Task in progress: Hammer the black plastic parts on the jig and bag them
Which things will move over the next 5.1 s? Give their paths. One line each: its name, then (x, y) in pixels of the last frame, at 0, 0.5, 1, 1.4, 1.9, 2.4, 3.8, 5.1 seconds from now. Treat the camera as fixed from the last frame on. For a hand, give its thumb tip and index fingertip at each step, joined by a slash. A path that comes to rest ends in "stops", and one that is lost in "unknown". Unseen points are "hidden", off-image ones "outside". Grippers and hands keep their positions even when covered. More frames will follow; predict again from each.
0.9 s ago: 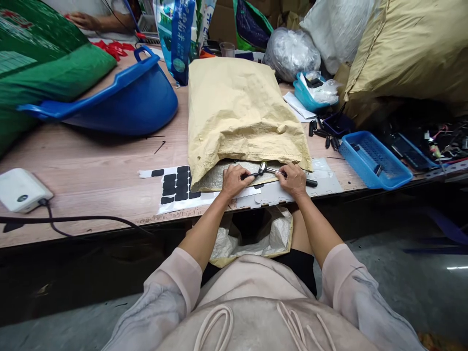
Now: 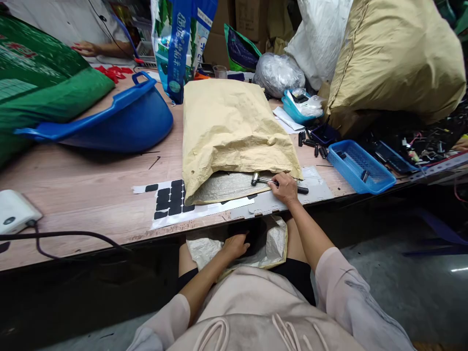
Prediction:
left hand: (248, 245)/(251, 234) (232, 182)/(234, 180) (228, 165)/(233, 163) (244, 166)/(241, 166) (238, 186)/(239, 182) (244, 187)/(244, 184) (246, 190)/(245, 186) (255, 243)/(257, 237)

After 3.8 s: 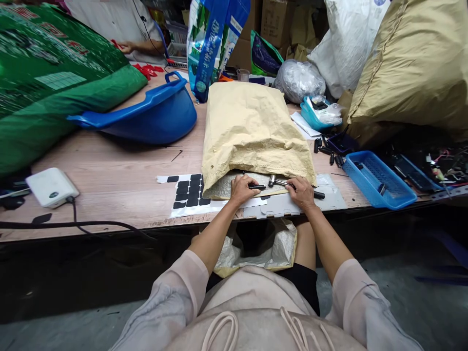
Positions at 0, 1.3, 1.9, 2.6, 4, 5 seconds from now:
left hand: (259, 191)/(258, 187) (263, 244)/(265, 239) (255, 177)/(258, 166) (247, 172)/(247, 171) (261, 190)/(263, 185) (263, 189)/(263, 186)

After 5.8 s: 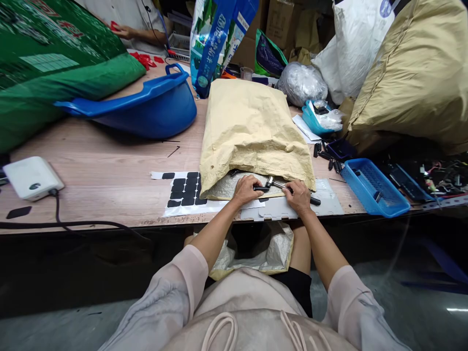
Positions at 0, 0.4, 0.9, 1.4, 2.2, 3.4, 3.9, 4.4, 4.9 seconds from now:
black plastic part: (260, 188) (260, 188) (261, 244) hidden hidden hidden hidden hidden hidden
black plastic part: hidden hidden hidden hidden (236, 170) (256, 189) stops
left hand: (261, 192)/(261, 188) (261, 193)/(261, 189) (262, 248)/(262, 244) (246, 247)/(259, 243) (238, 174)/(236, 171) (258, 193)/(257, 189) stops

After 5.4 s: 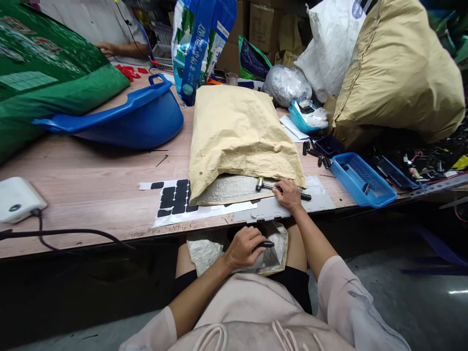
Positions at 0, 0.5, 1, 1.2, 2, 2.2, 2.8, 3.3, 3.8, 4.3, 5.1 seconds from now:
small hammer with black grip: (282, 190) (281, 191) (282, 193) (281, 193) (281, 193) (282, 194) (282, 193) (282, 191) (277, 186) (271, 191) (284, 190)
left hand: (265, 245)/(265, 240) (258, 245)/(260, 240) (245, 180)/(247, 178) (248, 176)/(254, 167) (257, 171)/(263, 161) (268, 173)/(267, 170) (246, 187)/(245, 184) (248, 189)/(249, 186) (249, 191)/(250, 186) stops
right hand: (274, 188)/(274, 188) (274, 189)/(274, 189) (273, 193)/(275, 193) (273, 193)/(275, 193) (273, 193)/(274, 193) (272, 193)/(274, 193) (273, 193)/(274, 192) (275, 188)/(274, 189) (271, 184)/(267, 183) (264, 187)/(261, 186) (277, 186)/(276, 186)

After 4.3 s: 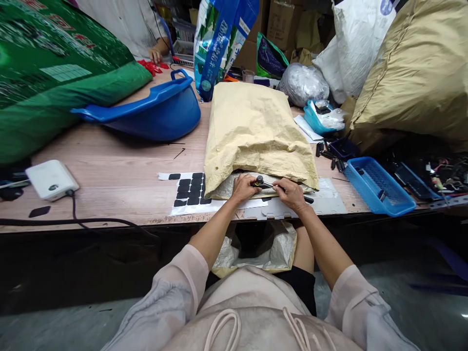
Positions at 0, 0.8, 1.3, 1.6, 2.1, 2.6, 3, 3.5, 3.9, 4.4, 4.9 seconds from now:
small hammer with black grip: (282, 190) (294, 191) (295, 191) (295, 190) (294, 191) (294, 190) (294, 191) (294, 190) (295, 188) (294, 194) (287, 192)
black plastic part: hidden hidden hidden hidden hidden hidden (246, 171) (253, 177) (262, 186) stops
left hand: (260, 189)/(259, 187) (260, 191)/(260, 187) (266, 244)/(265, 241) (271, 245)/(272, 241) (241, 178)/(243, 170) (249, 169)/(247, 167) (246, 174)/(247, 172) (253, 180)/(252, 178) (263, 191)/(263, 187) stops
right hand: (276, 186)/(272, 185) (287, 186)/(286, 186) (287, 186)/(287, 187) (287, 186)/(286, 187) (286, 187)/(286, 187) (286, 187)/(285, 187) (286, 187)/(286, 187) (286, 186)/(286, 187) (289, 184)/(288, 184) (287, 189)/(284, 190) (280, 187)/(279, 190)

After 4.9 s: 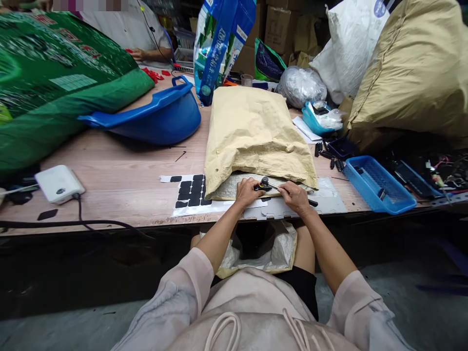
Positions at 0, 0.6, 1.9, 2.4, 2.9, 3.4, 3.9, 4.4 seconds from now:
small hammer with black grip: (287, 192) (296, 191) (295, 194) (295, 195) (295, 195) (295, 194) (296, 194) (296, 190)
left hand: (264, 191)/(263, 188) (262, 193)/(262, 189) (261, 175)/(265, 169) (277, 166)/(275, 163) (277, 172)/(274, 169) (262, 182)/(261, 180) (260, 189)/(260, 185) (261, 190)/(261, 186)
right hand: (279, 187)/(278, 190) (289, 188)/(289, 189) (286, 193)/(288, 193) (285, 193)/(287, 194) (286, 193)/(287, 193) (286, 193)/(287, 193) (287, 191)/(288, 193) (289, 187)/(288, 189)

